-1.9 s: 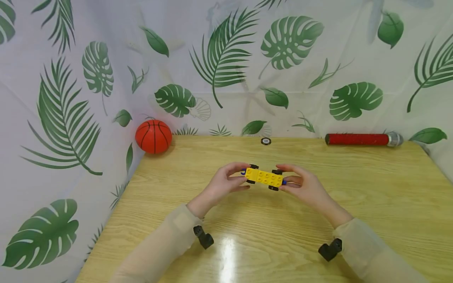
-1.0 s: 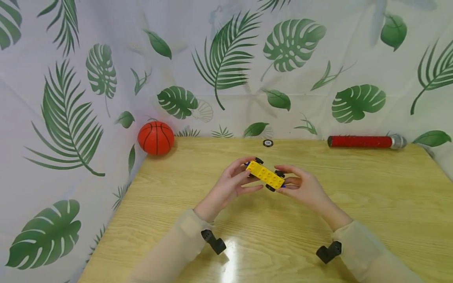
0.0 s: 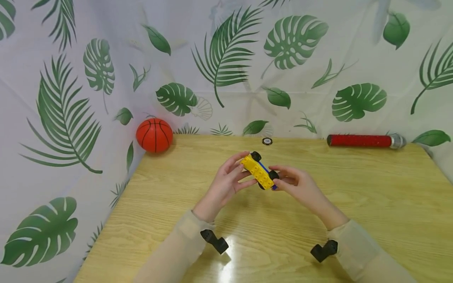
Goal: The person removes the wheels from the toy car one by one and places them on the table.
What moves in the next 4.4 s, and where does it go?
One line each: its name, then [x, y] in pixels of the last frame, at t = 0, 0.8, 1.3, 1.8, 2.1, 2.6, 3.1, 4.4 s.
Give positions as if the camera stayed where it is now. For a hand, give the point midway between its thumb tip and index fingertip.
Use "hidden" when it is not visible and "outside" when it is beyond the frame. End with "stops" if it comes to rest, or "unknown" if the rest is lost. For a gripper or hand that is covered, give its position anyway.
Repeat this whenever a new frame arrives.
yellow and blue toy car: [258, 171] [260, 171] [259, 171] [259, 173] [262, 175] [263, 178] stops
black toy wheel: [273, 175] [274, 179] [271, 182] [270, 185] [271, 187] [272, 189] stops
black toy wheel: [256, 156] [262, 157] [261, 158] [262, 161] [265, 163] [266, 165] stops
left hand: [252, 157] [258, 161] [260, 161] [261, 164] [263, 166] [265, 168] [265, 169] [267, 171]
right hand: [274, 172] [273, 175] [271, 178] [272, 179] [272, 181] [275, 184] stops

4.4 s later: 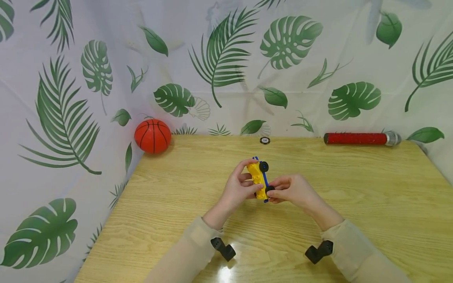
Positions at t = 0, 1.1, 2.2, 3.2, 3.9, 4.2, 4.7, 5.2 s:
yellow and blue toy car: [260, 179] [260, 180] [254, 175] [252, 173] [250, 174] stops
black toy wheel: [270, 189] [271, 190] [275, 182] [276, 179] [275, 183] stops
black toy wheel: [264, 167] [264, 167] [255, 160] [253, 160] stops
left hand: [264, 170] [265, 171] [256, 164] [254, 163] [252, 165] stops
right hand: [271, 185] [272, 186] [277, 176] [279, 174] [278, 177] stops

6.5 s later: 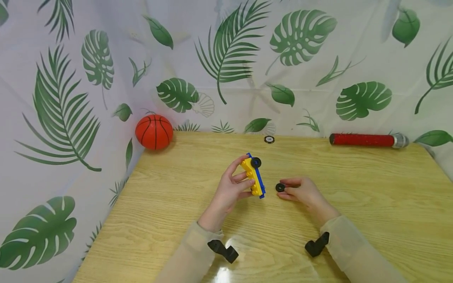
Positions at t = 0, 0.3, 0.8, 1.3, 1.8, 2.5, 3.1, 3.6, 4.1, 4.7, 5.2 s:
yellow and blue toy car: [255, 176] [255, 176] [256, 177] [257, 178] [258, 178] [261, 182] [263, 186] [265, 186] [267, 190] stops
black toy wheel: [256, 163] [256, 163] [258, 163] [258, 164] [260, 165] [263, 168] [267, 171] [268, 173] [271, 175] [274, 177] [274, 178]
left hand: [256, 165] [256, 166] [258, 165] [258, 166] [259, 167] [261, 170] [265, 172] [266, 173] [269, 175] [271, 177] [272, 179]
right hand: [285, 181] [285, 180] [288, 172] [284, 168] [280, 164] [277, 163] [276, 164] [274, 166] [273, 170] [275, 171] [276, 176]

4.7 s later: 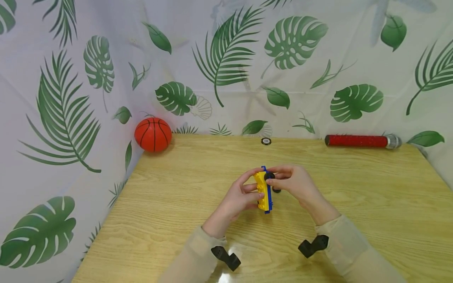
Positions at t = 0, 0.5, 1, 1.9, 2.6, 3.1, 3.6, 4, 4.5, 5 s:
yellow and blue toy car: [264, 191] [264, 192] [265, 194] [265, 195] [264, 195] [263, 195] [261, 190] [260, 187] [260, 185] [258, 184]
black toy wheel: [270, 177] [270, 178] [272, 180] [272, 181] [271, 181] [271, 181] [274, 179] [277, 176] [282, 176] [287, 176]
right hand: [271, 172] [272, 176] [272, 177] [273, 179] [273, 180] [273, 180] [275, 175] [277, 172] [282, 170] [287, 169]

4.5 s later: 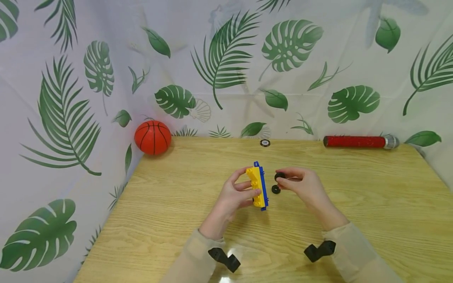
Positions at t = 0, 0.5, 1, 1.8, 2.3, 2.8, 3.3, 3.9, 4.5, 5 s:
black toy wheel: [280, 177] [286, 177] [292, 178] [297, 179] [298, 182] [297, 187] [296, 189] stops
right hand: [280, 171] [285, 170] [293, 172] [298, 175] [298, 178] [299, 184] [300, 185] [301, 185] [301, 180] [290, 168]

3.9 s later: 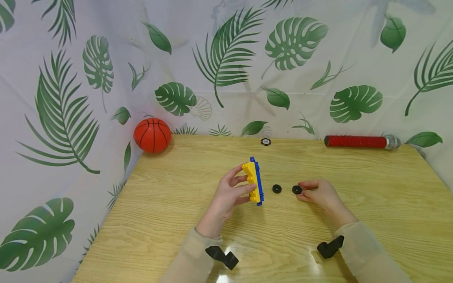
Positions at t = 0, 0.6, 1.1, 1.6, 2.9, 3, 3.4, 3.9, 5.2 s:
right hand: [302, 184] [303, 180] [292, 168] [279, 162] [268, 163] [268, 163] [269, 164] [272, 164] [273, 170]

